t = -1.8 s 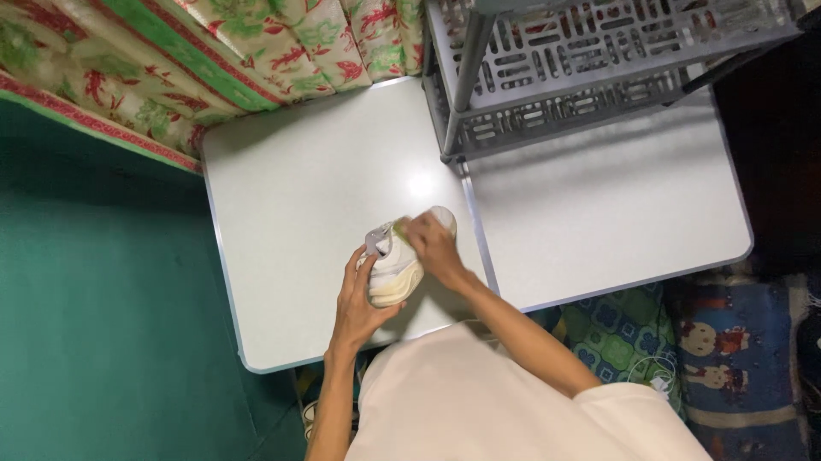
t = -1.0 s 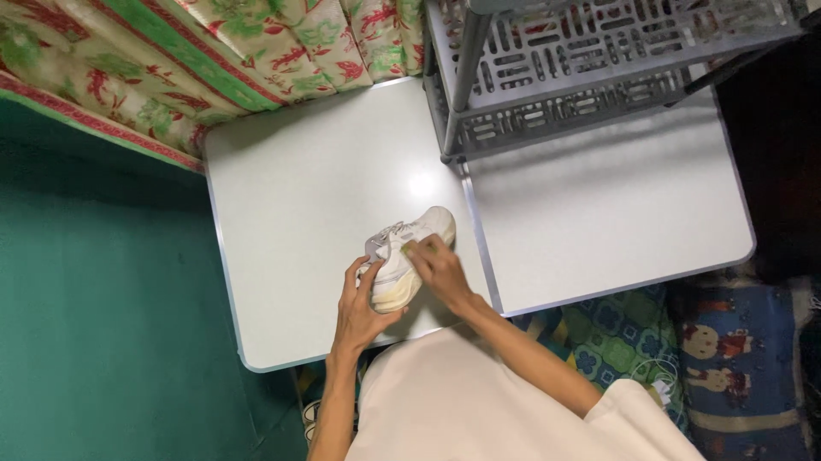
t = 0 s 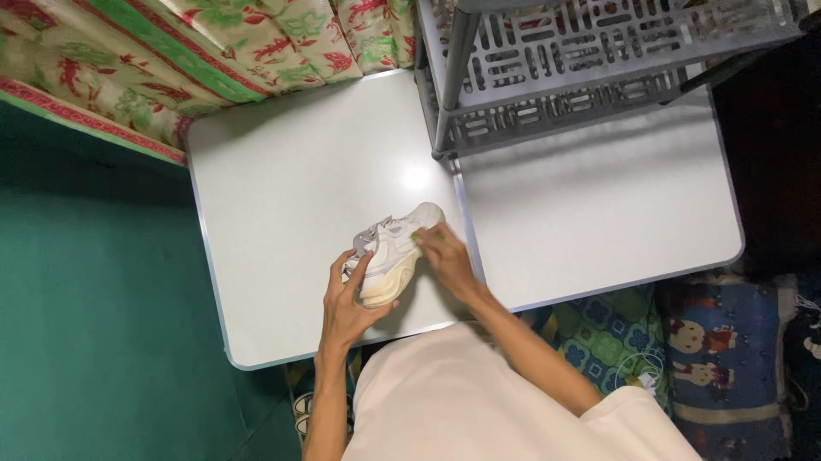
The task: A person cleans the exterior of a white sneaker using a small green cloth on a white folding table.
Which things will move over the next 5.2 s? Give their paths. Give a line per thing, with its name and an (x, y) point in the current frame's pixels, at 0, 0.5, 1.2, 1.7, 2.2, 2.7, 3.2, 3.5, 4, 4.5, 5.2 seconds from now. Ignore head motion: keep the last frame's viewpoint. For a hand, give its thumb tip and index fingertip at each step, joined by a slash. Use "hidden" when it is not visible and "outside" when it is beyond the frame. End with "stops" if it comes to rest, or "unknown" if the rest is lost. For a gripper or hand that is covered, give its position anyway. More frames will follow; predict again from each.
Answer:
small green cloth: (418, 238) (407, 245) (421, 241) (407, 247) (424, 229) (395, 249) (399, 232) (394, 230) (418, 226) (417, 237) (437, 227)
left hand: (395, 305)/(370, 253) (405, 297)/(379, 246) (399, 299)/(377, 246) (401, 296)/(377, 242) (401, 300)/(382, 246) (398, 301)/(379, 246) (395, 305)/(379, 251) (397, 305)/(380, 250) (394, 308)/(381, 254) (397, 307)/(392, 255) (396, 309)/(396, 256)
right hand: (419, 243)/(415, 232) (410, 247)/(406, 234) (426, 244)/(422, 231) (410, 248)/(406, 236) (426, 230)/(425, 219) (396, 249)/(395, 234) (406, 234)/(397, 225) (396, 229)/(392, 218) (418, 229)/(413, 220) (418, 233)/(416, 223) (437, 221)/(437, 215)

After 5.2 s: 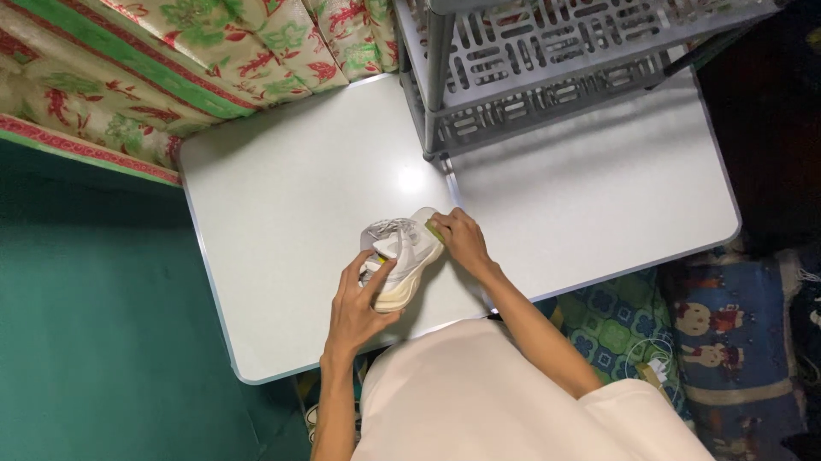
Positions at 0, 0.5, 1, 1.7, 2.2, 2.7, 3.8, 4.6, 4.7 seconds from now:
white sneaker: (403, 256) (395, 250) stops
small green cloth: (434, 229) (399, 250) (398, 242) (392, 259) (412, 246) (410, 244) (432, 227) (442, 228) (441, 225)
left hand: (398, 313)/(393, 260) (403, 297)/(381, 246) (405, 292)/(370, 239) (403, 294)/(368, 238) (397, 299)/(367, 248) (400, 294)/(369, 246) (383, 297)/(366, 242) (393, 287)/(373, 238) (394, 285)/(372, 237)
right hand: (433, 223)/(433, 217) (402, 249)/(398, 235) (404, 250)/(398, 236) (394, 266)/(388, 252) (414, 245)/(411, 232) (416, 247)/(408, 234) (434, 225)/(432, 219) (444, 223)/(441, 215) (443, 223)/(440, 218)

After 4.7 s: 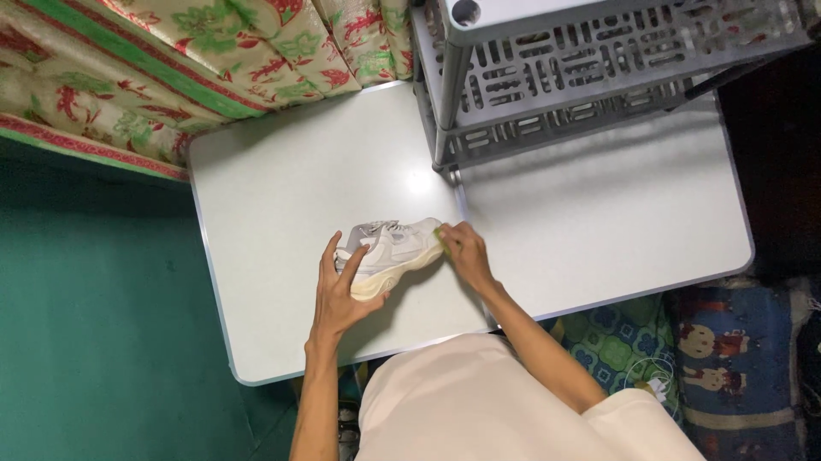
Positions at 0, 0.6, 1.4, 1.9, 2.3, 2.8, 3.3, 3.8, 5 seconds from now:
small green cloth: (440, 236) (424, 238) (420, 237) (415, 248) (412, 247) (405, 246) (421, 243) (421, 252) (392, 253)
right hand: (442, 234)/(439, 228) (425, 235)/(422, 230) (421, 237)/(419, 227) (417, 241)/(416, 233) (414, 240)/(414, 232) (403, 238)/(405, 228) (421, 237)/(423, 233) (419, 242)/(417, 234) (394, 254)/(393, 241)

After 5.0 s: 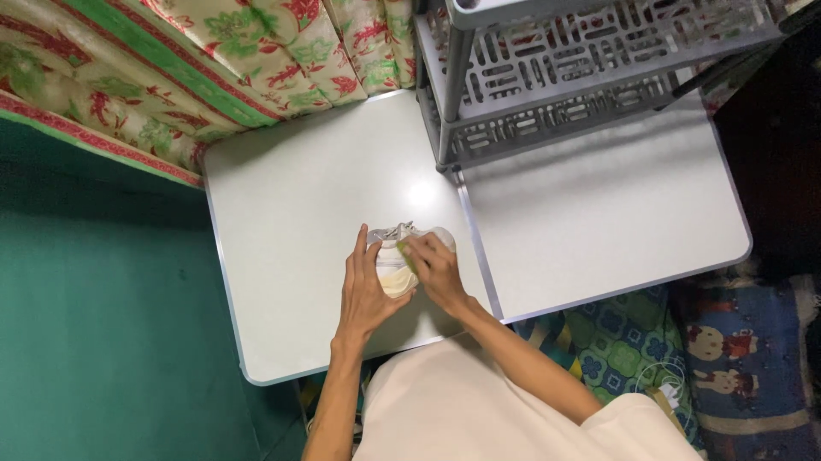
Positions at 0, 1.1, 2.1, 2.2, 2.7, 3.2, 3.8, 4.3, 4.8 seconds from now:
small green cloth: (404, 250) (419, 239) (397, 239) (393, 234) (403, 239) (410, 234) (411, 233) (408, 233) (421, 248)
left hand: (410, 292)/(378, 240) (413, 292)/(381, 235) (418, 289)/(383, 239) (417, 287)/(380, 236) (419, 281)/(379, 234) (427, 278)/(386, 215) (432, 284)/(403, 223) (427, 282)/(399, 226) (426, 287)/(387, 232)
right hand: (407, 251)/(405, 238) (423, 232)/(422, 223) (399, 235)/(394, 221) (393, 228)/(390, 216) (404, 235)/(401, 221) (415, 240)/(412, 227) (416, 244)/(404, 231) (416, 238)/(410, 227) (424, 248)/(420, 238)

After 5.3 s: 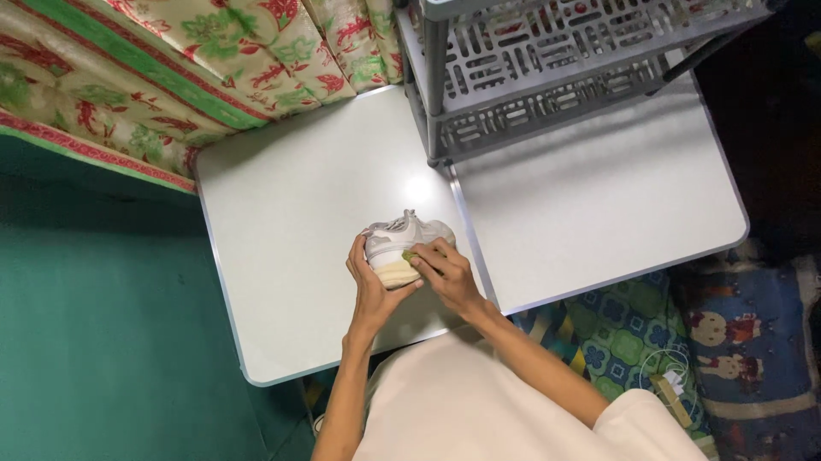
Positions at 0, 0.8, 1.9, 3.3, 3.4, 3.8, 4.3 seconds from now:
white sneaker: (400, 248) (423, 230) (424, 235) (416, 251) (410, 252) (411, 251) (420, 247)
small green cloth: (410, 256) (451, 240) (423, 242) (438, 248) (427, 242) (420, 262) (438, 253)
left hand: (424, 283)/(361, 236) (432, 249)/(396, 207) (428, 262)/(398, 221) (409, 277)/(386, 243) (404, 278)/(382, 244) (409, 283)/(383, 244) (427, 279)/(391, 238)
right hand: (415, 261)/(413, 246) (452, 236)/(452, 224) (428, 249)/(424, 232) (439, 243)/(437, 231) (430, 247)/(428, 237) (423, 259)/(417, 248) (438, 250)/(434, 241)

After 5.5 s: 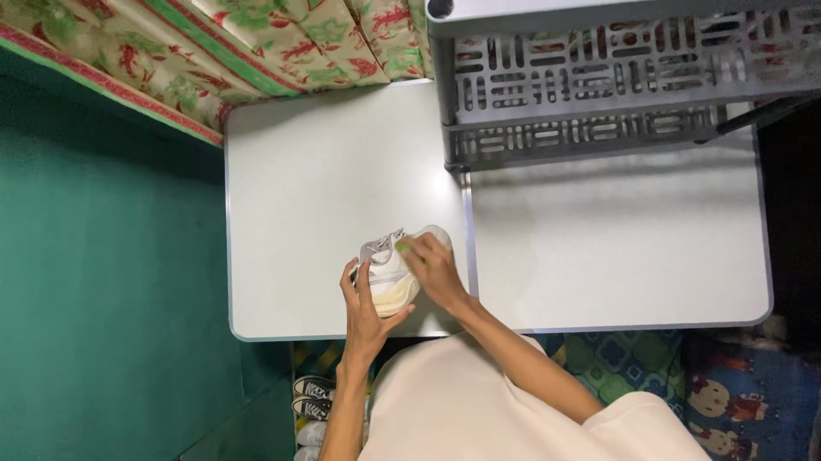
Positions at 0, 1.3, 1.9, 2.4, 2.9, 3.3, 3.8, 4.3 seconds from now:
white sneaker: (396, 269) (376, 264) (385, 264) (395, 262) (403, 254) (405, 256) (410, 255) (413, 260)
small green cloth: (403, 246) (373, 262) (407, 250) (418, 253) (442, 244) (430, 254) (414, 263) (416, 255)
left hand: (414, 307)/(368, 258) (389, 300)/(355, 253) (399, 298)/(363, 252) (411, 293)/(372, 250) (419, 285)/(381, 243) (424, 286)/(388, 241) (430, 292)/(390, 242) (433, 297)/(395, 246)
right hand: (404, 254)/(401, 242) (380, 269)/(373, 254) (409, 258)/(406, 244) (423, 259)/(420, 243) (446, 242)/(443, 231) (433, 250)/(430, 238) (418, 267)/(410, 253) (422, 261)/(414, 248)

